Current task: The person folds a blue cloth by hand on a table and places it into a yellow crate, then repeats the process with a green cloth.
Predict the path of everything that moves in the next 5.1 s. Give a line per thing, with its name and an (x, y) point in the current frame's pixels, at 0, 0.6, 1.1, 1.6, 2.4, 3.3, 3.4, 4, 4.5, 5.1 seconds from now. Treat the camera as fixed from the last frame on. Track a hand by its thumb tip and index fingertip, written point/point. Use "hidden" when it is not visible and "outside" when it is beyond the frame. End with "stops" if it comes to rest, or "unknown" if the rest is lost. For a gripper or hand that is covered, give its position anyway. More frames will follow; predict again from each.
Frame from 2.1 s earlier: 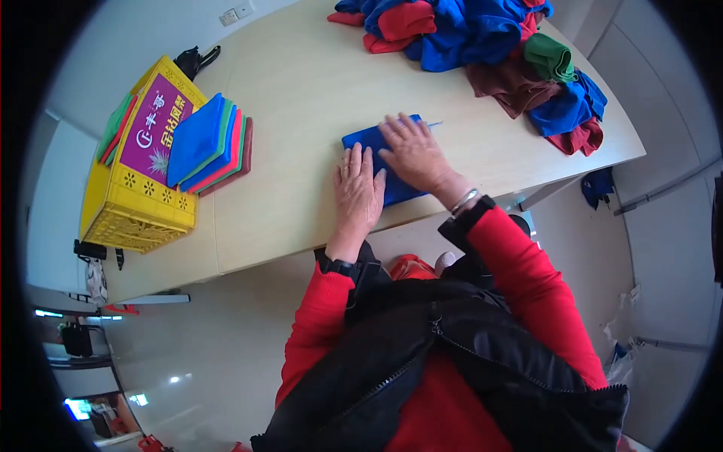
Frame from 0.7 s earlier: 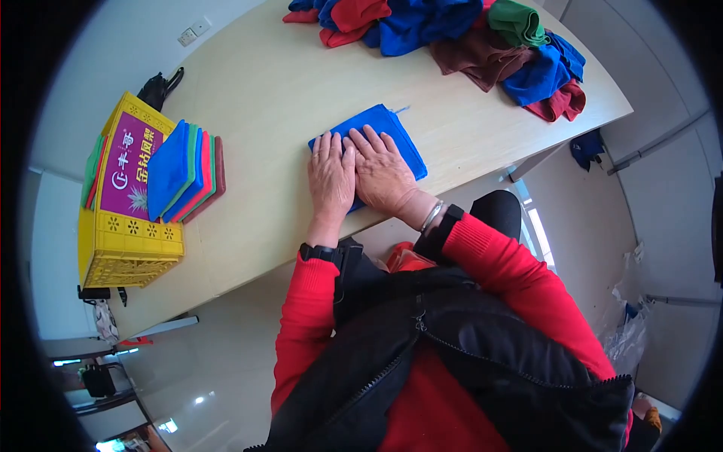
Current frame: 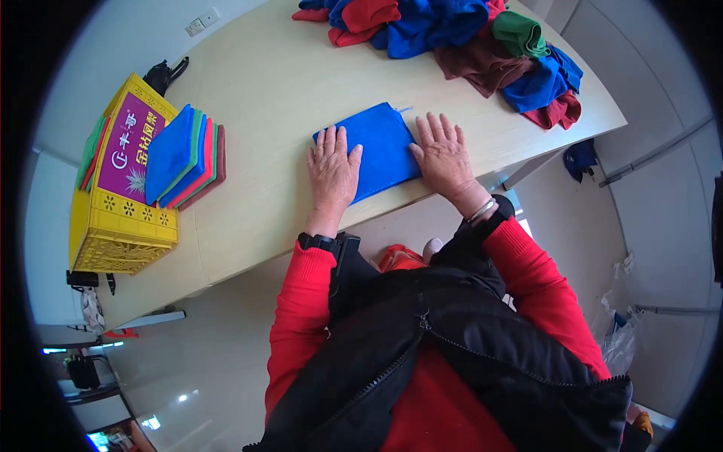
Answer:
right hand: (414, 147)/(420, 118) (359, 150)/(361, 120) (367, 145)/(370, 118) (394, 158)/(397, 142) (359, 147)/(358, 118) (356, 147)/(353, 120) (357, 147)/(354, 120) (369, 149)/(369, 119) (349, 153)/(347, 124) (376, 136)/(380, 110)

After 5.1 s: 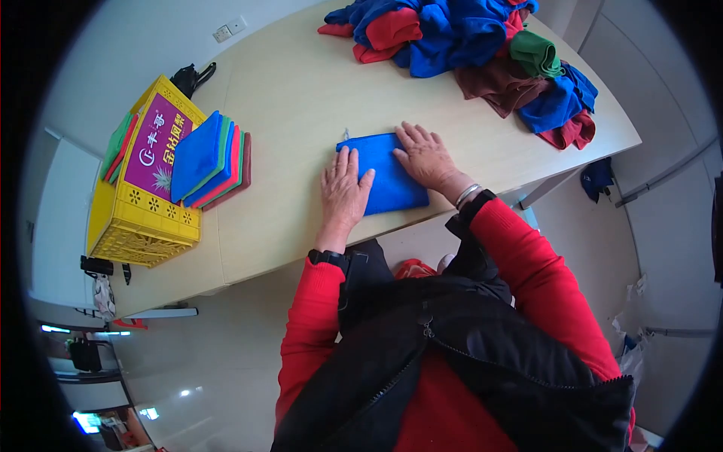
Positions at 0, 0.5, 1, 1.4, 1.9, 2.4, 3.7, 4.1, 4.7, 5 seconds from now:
folded blue cloth: (382, 173) (382, 173) (382, 173) (382, 173) (382, 173) (345, 224) (179, 139) (186, 147) (190, 155) (190, 155)
right hand: (396, 153)/(401, 128) (371, 175)/(368, 147) (393, 152)/(397, 129) (359, 183)/(352, 157) (381, 150)/(382, 129) (345, 205)/(348, 177) (405, 189)/(402, 166) unknown

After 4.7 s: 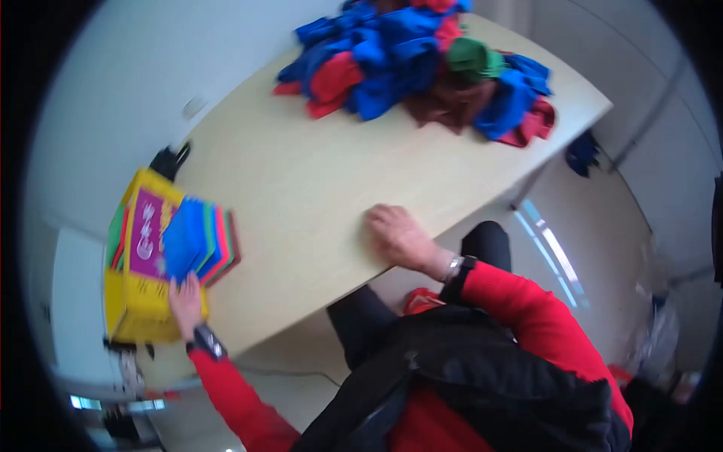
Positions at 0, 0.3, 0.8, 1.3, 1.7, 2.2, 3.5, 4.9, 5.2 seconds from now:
green cloth: (473, 59) (473, 59) (458, 58) (341, 209) (345, 212) (345, 212) (316, 117) (339, 234) (342, 234)
left hand: (173, 278)/(185, 273) (269, 275)/(272, 280) (309, 271)/(308, 275) (310, 272)/(297, 268) (371, 267)/(360, 251) (352, 250)/(345, 246) (186, 122)/(195, 120) (293, 311)/(286, 301) (259, 241)/(258, 235)
right hand: (377, 238)/(374, 227) (459, 98)/(462, 94) (420, 64)/(421, 60) (344, 265)/(346, 260) (392, 232)/(390, 228) (394, 262)/(382, 256) outside/(383, 3) (433, 225)/(426, 216) (390, 167)/(385, 161)

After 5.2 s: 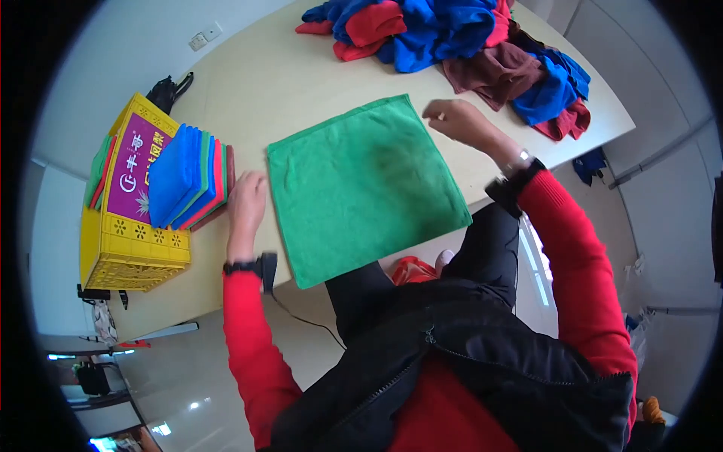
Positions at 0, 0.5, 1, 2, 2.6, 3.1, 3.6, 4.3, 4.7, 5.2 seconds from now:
green cloth: (364, 186) (362, 188) (362, 188) (362, 184) (362, 185) (359, 185) (360, 185) (357, 183) (334, 147) (359, 115)
left hand: (263, 182)/(262, 176) (272, 155)/(269, 150) (267, 159)/(263, 157) (268, 148)/(262, 144) (276, 146)/(271, 144) (266, 145)/(262, 145) (269, 147)/(264, 146) (274, 142)/(269, 141) (206, 130)/(202, 130) (120, 132)/(119, 124)
right hand: (432, 124)/(426, 117) (403, 104)/(395, 98) (404, 108)/(402, 99) (399, 100)/(398, 95) (397, 102)/(393, 97) (399, 113)/(398, 108) (390, 112)/(390, 110) (394, 102)/(394, 97) (446, 52)/(444, 46) (555, 21)/(556, 12)

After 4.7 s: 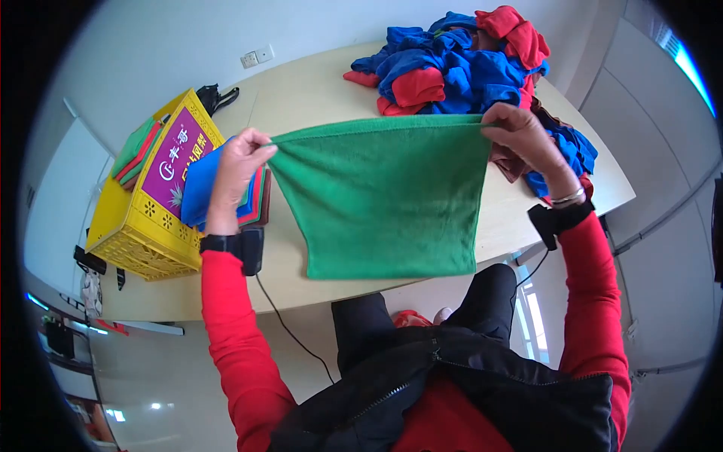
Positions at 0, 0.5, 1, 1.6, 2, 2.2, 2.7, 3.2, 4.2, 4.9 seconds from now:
green cloth: (386, 194) (417, 162) (429, 207) (420, 187) (402, 205) (397, 213) (398, 235) (386, 217) stops
left hand: (273, 150)/(269, 148) (228, 121)/(227, 113) (211, 175)/(203, 165) (185, 191)/(180, 179) (198, 202)/(199, 190) (204, 221)/(205, 206) (286, 175)/(287, 173) (308, 163)/(302, 163) (379, 281)/(372, 253) (394, 258)/(389, 233)
right hand: (484, 132)/(483, 127) (566, 121)/(568, 114) (589, 159)/(589, 148) (596, 141)/(598, 132) (577, 149)/(577, 145) (585, 164)/(584, 159) (485, 144)/(485, 140) (437, 135)/(439, 134) (410, 260)/(418, 228) (409, 246)/(414, 217)

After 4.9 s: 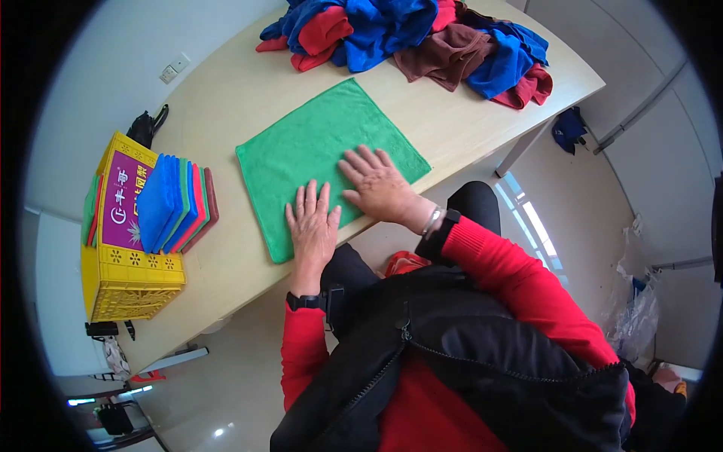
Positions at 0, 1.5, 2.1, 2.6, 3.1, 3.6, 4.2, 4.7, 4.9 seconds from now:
green cloth: (327, 164) (327, 164) (327, 164) (327, 164) (327, 164) (327, 164) (319, 174) (325, 190) (325, 192)
left hand: (336, 209)/(322, 185) (304, 163)/(290, 144) (271, 158)/(256, 145) (273, 146)/(259, 135) (305, 192)/(288, 171) (304, 260)/(286, 233) (329, 270)/(326, 269) (378, 198)/(375, 200) (287, 171)/(283, 155)
right hand: (345, 192)/(342, 160) (314, 162)/(307, 136) (334, 121)/(338, 95) unknown

